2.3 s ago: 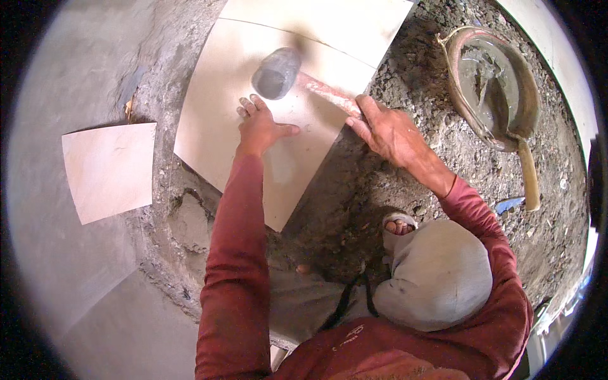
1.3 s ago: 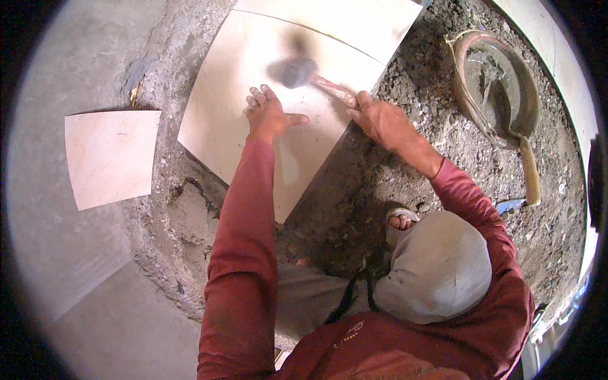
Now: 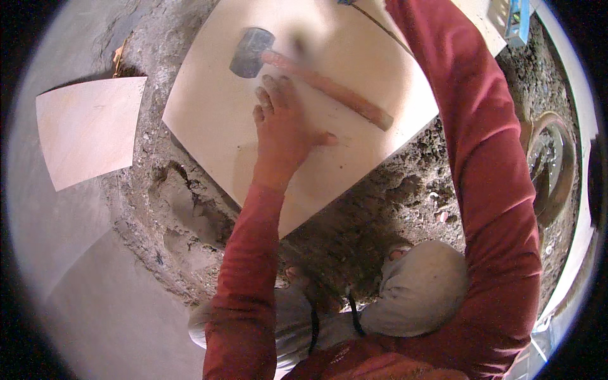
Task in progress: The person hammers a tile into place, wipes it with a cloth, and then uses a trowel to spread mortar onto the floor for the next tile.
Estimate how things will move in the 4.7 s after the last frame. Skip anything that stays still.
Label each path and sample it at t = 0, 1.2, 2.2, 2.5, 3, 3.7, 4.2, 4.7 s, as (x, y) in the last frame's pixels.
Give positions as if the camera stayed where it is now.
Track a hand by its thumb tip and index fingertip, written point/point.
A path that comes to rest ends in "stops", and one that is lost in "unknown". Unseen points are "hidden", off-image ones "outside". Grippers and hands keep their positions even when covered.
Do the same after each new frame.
rubber mallet with wooden handle: (304, 75) (304, 75) (304, 75) (304, 75) (304, 75) (298, 63) (305, 54) (294, 51)
blue cloth rag: (346, 2) (482, 7) outside (469, 97) (466, 4) stops
left hand: (332, 138)/(281, 79) (333, 128)/(282, 73) (332, 140)/(280, 84) (337, 127)/(285, 70) (304, 104)/(270, 79) (173, 115)/(163, 109) (147, 130)/(146, 132) (219, 148)/(203, 141)

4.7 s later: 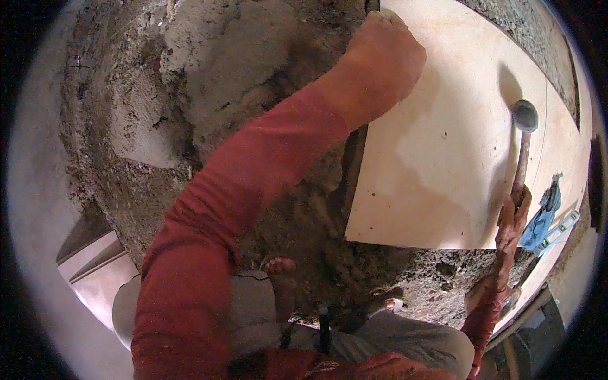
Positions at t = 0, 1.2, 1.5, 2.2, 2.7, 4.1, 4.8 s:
rubber mallet with wooden handle: (523, 157) (476, 53) (473, 53) (459, 176) (407, 198) (488, 215) (522, 96)
left hand: (398, 85)/(395, 55) (395, 80)/(392, 54) (396, 86)/(391, 65) (378, 66)/(372, 50) (378, 65)/(371, 51) (434, 125)/(456, 66) (435, 104)/(444, 41)
right hand: (512, 195)/(517, 183) (479, 103)/(486, 107) (476, 105)/(482, 113) (444, 226)/(452, 221) (413, 243)/(429, 239) (468, 265)/(490, 252) (516, 172)/(538, 151)

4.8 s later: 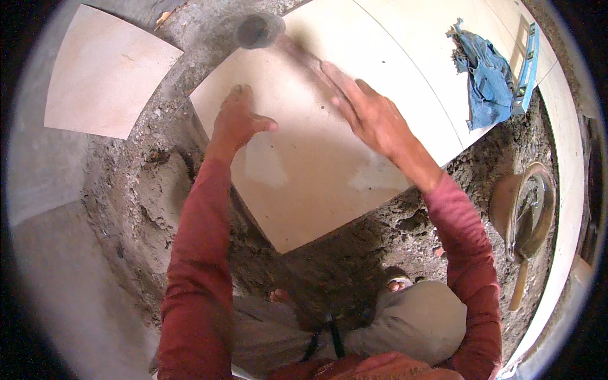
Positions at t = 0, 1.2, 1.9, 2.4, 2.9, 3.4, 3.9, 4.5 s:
rubber mallet with wooden handle: (296, 53) (283, 51) (293, 95) (323, 121) (332, 151) stops
blue cloth rag: (485, 78) (485, 78) (485, 78) (485, 78) (485, 78) (485, 78) (428, 32) (436, 74)
left hand: (274, 128)/(247, 88) (283, 125)/(250, 87) (270, 125)/(255, 91) (263, 123)/(247, 95) (244, 125)/(237, 93) (267, 130)/(248, 90) (268, 133)/(246, 91) (268, 125)/(251, 89)
right hand: (341, 103)/(335, 67) (310, 86)/(301, 56) (349, 169)/(341, 131) (369, 181)/(357, 148) (361, 101)/(374, 75) (343, 30)/(354, 12) (393, 14)/outside (422, 82)/(416, 60)

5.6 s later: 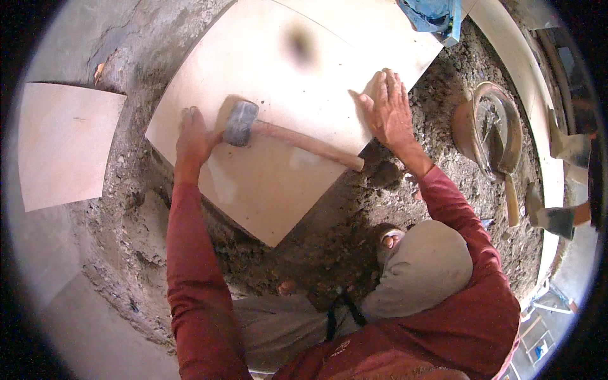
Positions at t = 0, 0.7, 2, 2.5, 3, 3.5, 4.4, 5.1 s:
rubber mallet with wooden handle: (288, 137) (274, 127) (307, 72) (250, 60) (226, 73) (272, 96) (295, 95) (251, 81)
left hand: (220, 135)/(192, 107) (215, 134)/(199, 115) (288, 132)/(250, 103) (287, 137)/(242, 115) (284, 134)/(233, 121) (290, 130)/(238, 120) stops
right hand: (358, 101)/(383, 76) (303, 146)/(305, 116) (346, 109)/(353, 97) (312, 117)/(320, 102) (294, 126)/(305, 104) (310, 135)/(318, 114) (332, 139)/(342, 123) (290, 113)/(297, 94)

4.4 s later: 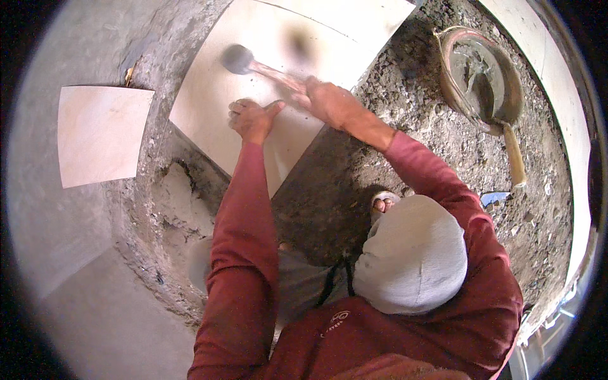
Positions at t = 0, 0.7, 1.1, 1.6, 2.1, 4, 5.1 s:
rubber mallet with wooden handle: (269, 72) (233, 67) (230, 77) (262, 91) stops
blue cloth rag: outside outside outside outside (259, 6) (230, 14) outside
right hand: (294, 99)/(310, 88) (257, 84)/(267, 70) (259, 91)/(268, 74) outside outside (232, 12)/outside (352, 10)/outside

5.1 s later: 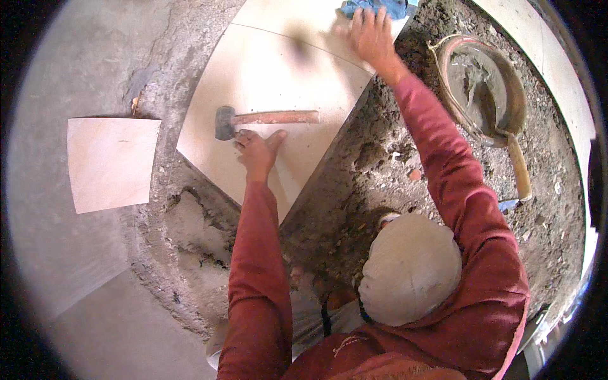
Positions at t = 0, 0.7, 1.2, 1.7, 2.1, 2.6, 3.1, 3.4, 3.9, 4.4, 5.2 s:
rubber mallet with wooden handle: (263, 118) (254, 125) (260, 90) (249, 76) (275, 86) (279, 92) (244, 102) (245, 100) (261, 120) stops
blue cloth rag: (374, 9) (370, 19) (370, 19) (370, 19) (370, 19) (370, 19) (370, 19) (370, 19) (374, 17) (287, 29) (309, 50)
right hand: (337, 32)/(355, 12) (286, 135)/(282, 114) (311, 135)/(317, 121) (305, 128)/(316, 114) (309, 118)/(321, 104) (301, 123)/(315, 112) (287, 130)/(301, 119) (275, 118)/(286, 103) outside (243, 8)/(239, 2) (308, 67)/(302, 54)

